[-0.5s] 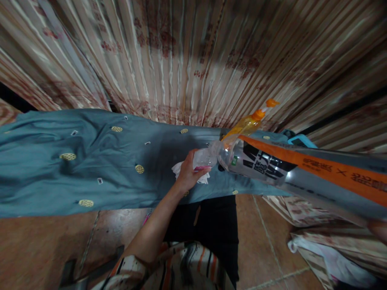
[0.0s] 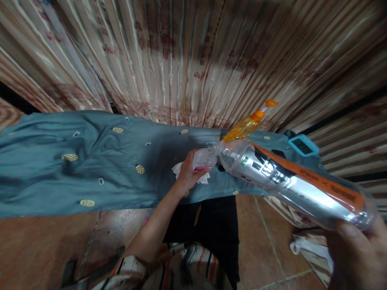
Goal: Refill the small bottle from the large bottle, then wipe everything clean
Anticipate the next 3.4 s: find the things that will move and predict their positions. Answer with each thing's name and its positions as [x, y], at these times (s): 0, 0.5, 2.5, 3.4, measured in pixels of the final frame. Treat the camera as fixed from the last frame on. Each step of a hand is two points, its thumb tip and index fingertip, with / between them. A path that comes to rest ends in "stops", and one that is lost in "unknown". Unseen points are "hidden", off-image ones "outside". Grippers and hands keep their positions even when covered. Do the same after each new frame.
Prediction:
large clear bottle with orange and silver label: [293, 185] hidden [140, 153] [143, 155]
white bottle cap: hidden hidden [236, 154] [249, 149]
left hand: [211, 169]/[200, 152] [210, 168]/[199, 152] [156, 168]/[140, 158] [157, 170]/[143, 164]

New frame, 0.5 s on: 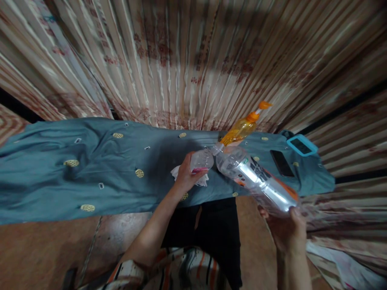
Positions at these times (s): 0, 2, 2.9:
white bottle cap: hidden [233, 155] [244, 150]
left hand: [208, 170]/[197, 155] [155, 171]/[140, 162] [156, 173]/[143, 168]

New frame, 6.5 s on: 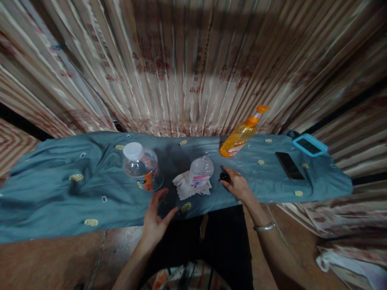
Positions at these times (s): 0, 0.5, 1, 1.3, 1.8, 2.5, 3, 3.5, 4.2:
small black bottle cap: [224, 176] [226, 161] [206, 160] stops
left hand: [175, 205]/[167, 191] [205, 186]/[190, 163] [204, 182]/[195, 167] stops
right hand: [222, 180]/[223, 167] [223, 166]/[222, 158] [208, 165]/[199, 159] [207, 165]/[203, 163] [200, 164]/[211, 161] [206, 166]/[200, 159] [200, 164]/[208, 161] [203, 167]/[199, 157] [203, 166]/[199, 160]

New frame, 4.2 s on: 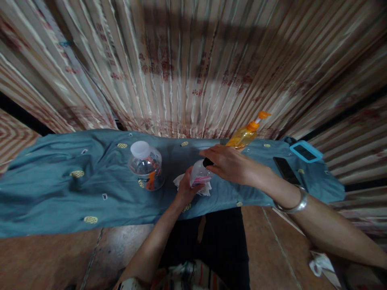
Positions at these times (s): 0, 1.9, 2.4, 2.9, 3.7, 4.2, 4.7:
small black bottle cap: [207, 162] [206, 160] [199, 160] [203, 160] [205, 160] [208, 166] [207, 163]
white tissue: [195, 187] [198, 186] [205, 189] [230, 181] [202, 168] [206, 176] [203, 172]
right hand: [205, 167]/[202, 161] [208, 182]/[207, 171] [210, 187]/[210, 188] [239, 186]/[236, 182] [198, 164]/[202, 160] [199, 173]/[199, 167] [199, 166]/[202, 162]

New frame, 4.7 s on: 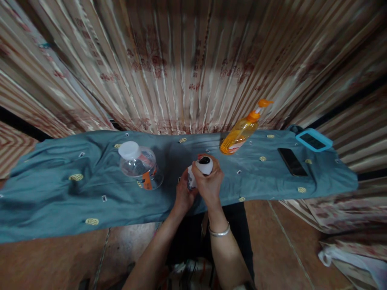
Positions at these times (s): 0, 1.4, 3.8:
white tissue: [202, 169] [208, 172] [213, 179]
right hand: [195, 164]/[199, 159] [199, 169]/[203, 161] [212, 169]/[203, 171]

